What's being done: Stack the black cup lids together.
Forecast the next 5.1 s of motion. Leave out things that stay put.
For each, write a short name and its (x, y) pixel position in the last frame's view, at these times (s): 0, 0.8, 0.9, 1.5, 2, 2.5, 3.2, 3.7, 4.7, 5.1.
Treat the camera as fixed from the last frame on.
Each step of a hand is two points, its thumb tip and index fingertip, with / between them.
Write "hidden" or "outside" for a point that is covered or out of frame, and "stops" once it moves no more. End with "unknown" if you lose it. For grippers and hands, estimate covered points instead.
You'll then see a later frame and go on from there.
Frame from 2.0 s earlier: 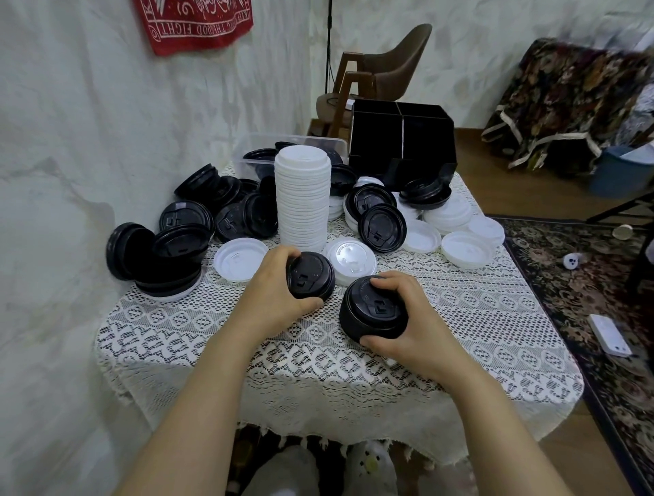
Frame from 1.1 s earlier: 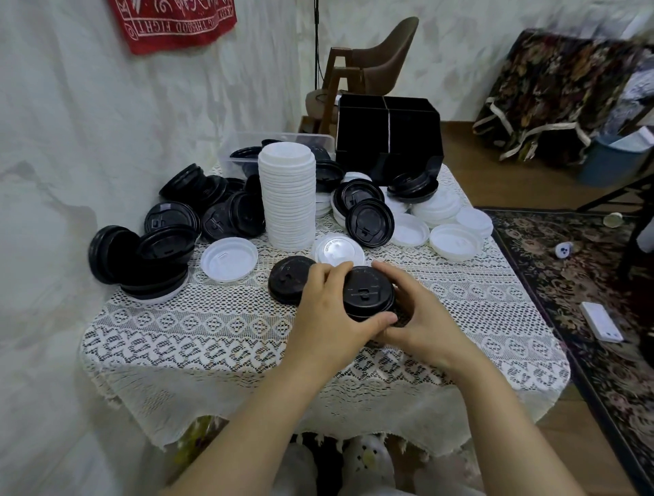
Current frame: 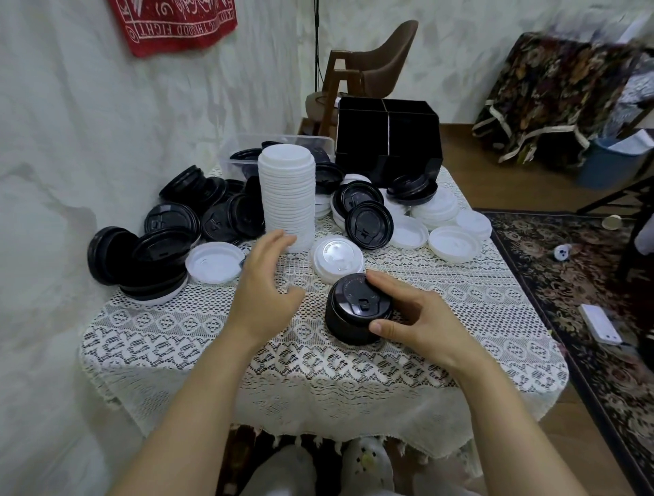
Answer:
stack of black cup lids: (357, 316) (357, 316) (356, 316) (355, 317) (360, 321) (361, 318) (351, 313) (323, 303) stops
black cup lid: (289, 278) (284, 275) (285, 277) (302, 266) (357, 285) (362, 294) (353, 290) (324, 283) stops
black cup lid: hidden hidden hidden hidden hidden hidden hidden hidden (393, 246) (400, 276)
black cup lid: (369, 225) (369, 225) (369, 225) (369, 225) (369, 225) (369, 225) (369, 225) (369, 225) (398, 250) (398, 284)
left hand: (300, 286)/(297, 237) (299, 290)/(271, 241) (291, 293)/(281, 243) (315, 285)/(298, 235) (367, 313)/(353, 253) (371, 326)/(361, 263) (345, 338)/(346, 261) (335, 319)/(313, 253) (338, 323)/(316, 261) (336, 321)/(316, 258)
right hand: (366, 330)/(365, 274) (366, 330)/(363, 275) (366, 329)/(362, 275) (367, 331)/(361, 278) (368, 330)/(368, 271) (383, 317)/(370, 268) (372, 309)/(362, 267) (342, 303)/(334, 263) (372, 272)/(395, 224) (373, 295)/(411, 241)

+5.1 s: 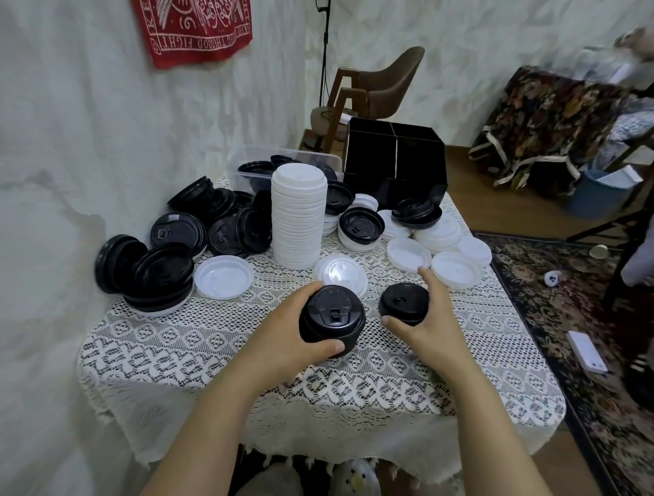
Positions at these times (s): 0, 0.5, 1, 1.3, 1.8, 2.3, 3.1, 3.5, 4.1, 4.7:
black cup lid: (333, 309) (336, 307) (319, 308) hidden hidden hidden hidden hidden hidden hidden
black cup lid: (405, 301) (405, 302) (359, 297) (338, 304) (336, 306) (336, 305) (336, 305) hidden hidden hidden
black cup lid: hidden hidden hidden (411, 307) (411, 307) (406, 308) (395, 285) (338, 300) stops
left hand: (342, 344)/(324, 279) (345, 342)/(327, 276) (344, 344)/(327, 276) (342, 347)/(319, 264) (351, 331)/(333, 270) (346, 329)/(334, 276) (346, 331)/(335, 277) (349, 341)/(318, 266) (340, 323)/(332, 272) (338, 335)/(336, 281)
right hand: (378, 318)/(417, 266) (387, 313)/(417, 267) (356, 320)/(364, 271) (335, 324)/(336, 280) (339, 320)/(333, 283) (403, 337)/(398, 283) (384, 306)/(395, 263) (336, 323)/(335, 281) (354, 327)/(341, 283) (379, 330)/(401, 279)

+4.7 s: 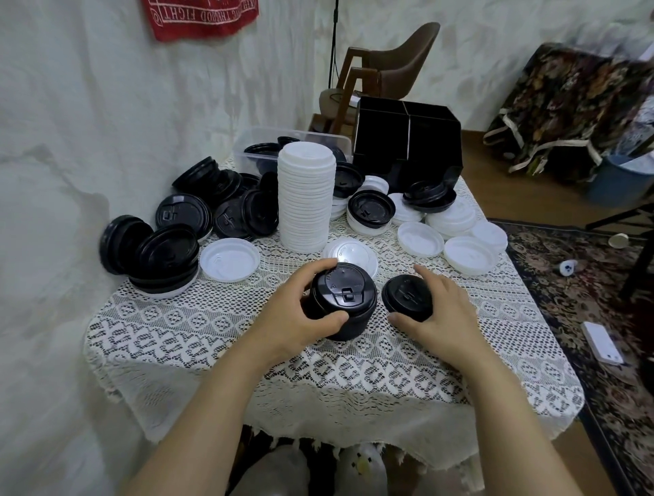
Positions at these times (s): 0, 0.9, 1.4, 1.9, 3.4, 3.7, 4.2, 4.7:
stack of black cup lids: (340, 308) (340, 308) (344, 307) (347, 306) (266, 296) (259, 295) stops
black cup lid: (408, 298) (347, 285) (347, 285) (347, 287) (262, 272) (257, 275) (258, 275) (272, 276)
black cup lid: (167, 250) (167, 250) (167, 250) (167, 250) (167, 250) (169, 246) (166, 246) (242, 244)
left hand: (346, 319)/(344, 263) (343, 322)/(330, 255) (338, 271)/(348, 249) (332, 276)/(353, 260) (236, 248)/(258, 244) (186, 261)/(174, 248) (181, 238)/(185, 226) (213, 251)/(213, 222)
right hand: (388, 315)/(412, 264) (348, 316)/(336, 263) (346, 320)/(331, 265) (365, 278)/(340, 262) (279, 263)/(263, 247) (277, 263)/(261, 248) (278, 262)/(261, 247) (240, 281)/(276, 214)

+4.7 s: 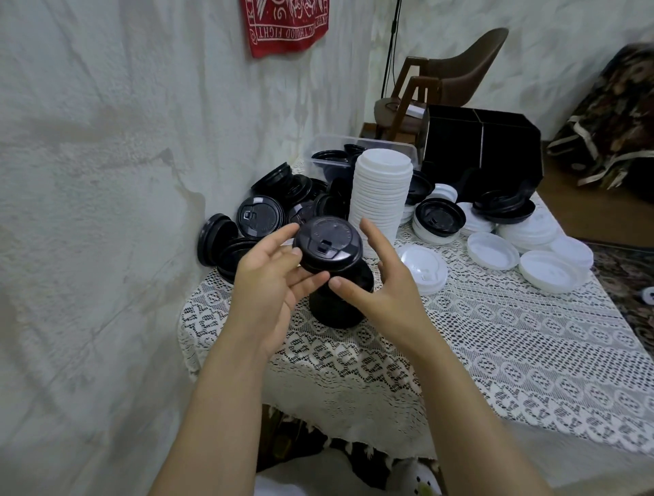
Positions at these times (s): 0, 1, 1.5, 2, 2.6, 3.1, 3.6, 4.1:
black cup lid: (328, 243) (340, 272) (342, 272) (342, 272) (348, 274) hidden hidden hidden
black cup lid: (241, 256) (241, 256) (245, 251) (245, 235) (308, 252) (335, 263) (341, 270) (340, 273)
left hand: (300, 249)/(300, 222) (326, 281)/(323, 262) (248, 275)/(248, 265) (229, 244)/(231, 232) (292, 261)/(284, 230) (317, 274)/(316, 242) (327, 267)/(338, 244) (301, 259)/(305, 239)
right hand: (325, 279)/(357, 217) (334, 296)/(340, 249) (334, 298)/(341, 247) (334, 295)/(341, 246) (333, 296)/(343, 243) (335, 282)/(348, 232) (334, 289)/(338, 249) (331, 297)/(339, 256)

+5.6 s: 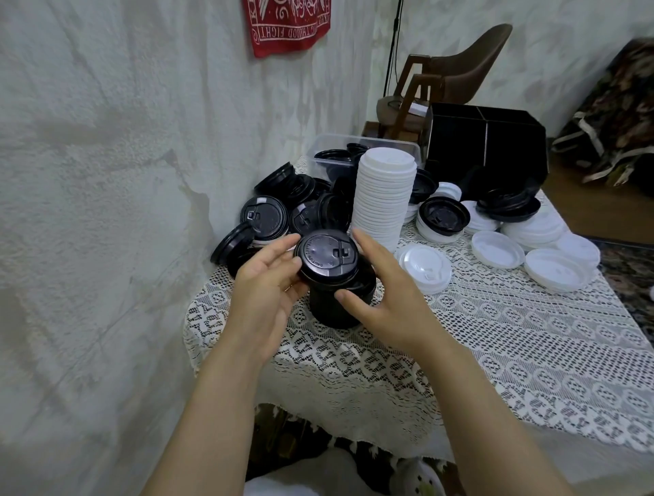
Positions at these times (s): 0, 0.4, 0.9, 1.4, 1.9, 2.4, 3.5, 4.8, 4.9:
black cup lid: (328, 256) (333, 259) (341, 259) (345, 264) (344, 270) (340, 274) (340, 274) hidden hidden
black cup lid: (243, 264) (243, 264) (243, 264) (243, 264) (243, 264) (243, 264) (261, 242) (342, 256) (342, 264)
left hand: (300, 259)/(302, 234) (298, 240)/(306, 235) (312, 241)/(313, 221) (312, 276)/(340, 249) (316, 270)/(336, 243) (315, 277)/(338, 255) (261, 250)/(265, 241) (314, 258)/(317, 226) (314, 262)/(324, 235)
right hand: (336, 293)/(350, 226) (330, 292)/(350, 231) (325, 292)/(339, 233) (332, 287)/(335, 244) (332, 282)/(332, 250) (326, 296)/(339, 247) (327, 294)/(342, 246) (329, 288)/(349, 228) (325, 294)/(345, 236)

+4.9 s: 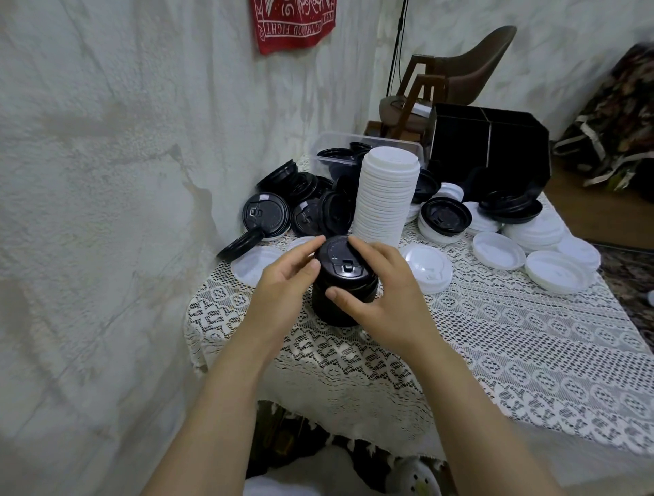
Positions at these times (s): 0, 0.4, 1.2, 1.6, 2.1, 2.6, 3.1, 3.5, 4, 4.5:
stack of black cup lids: (342, 295) (343, 294) (342, 293) (341, 291) (341, 290) (342, 300) (342, 292) (344, 292) (344, 291) (356, 284)
black cup lid: (240, 244) (240, 244) (240, 244) (246, 240) (294, 225) (324, 251) (350, 257) (347, 265) (343, 268) (362, 263)
left hand: (317, 260)/(327, 233) (317, 268)/(335, 244) (317, 271)/(338, 251) (247, 268)/(238, 239) (281, 234)/(276, 215) (303, 223)/(310, 212) (304, 249)/(315, 230) (325, 275)/(340, 242) (324, 286)/(337, 240) (342, 301)/(348, 234)
right hand: (326, 292)/(348, 234) (327, 299)/(348, 243) (329, 293)/(340, 250) (331, 291)/(340, 250) (329, 290)/(339, 249) (332, 283)/(356, 211) (342, 274)/(356, 230) (338, 283)/(346, 242) (333, 291)/(343, 248) (352, 306)/(351, 244)

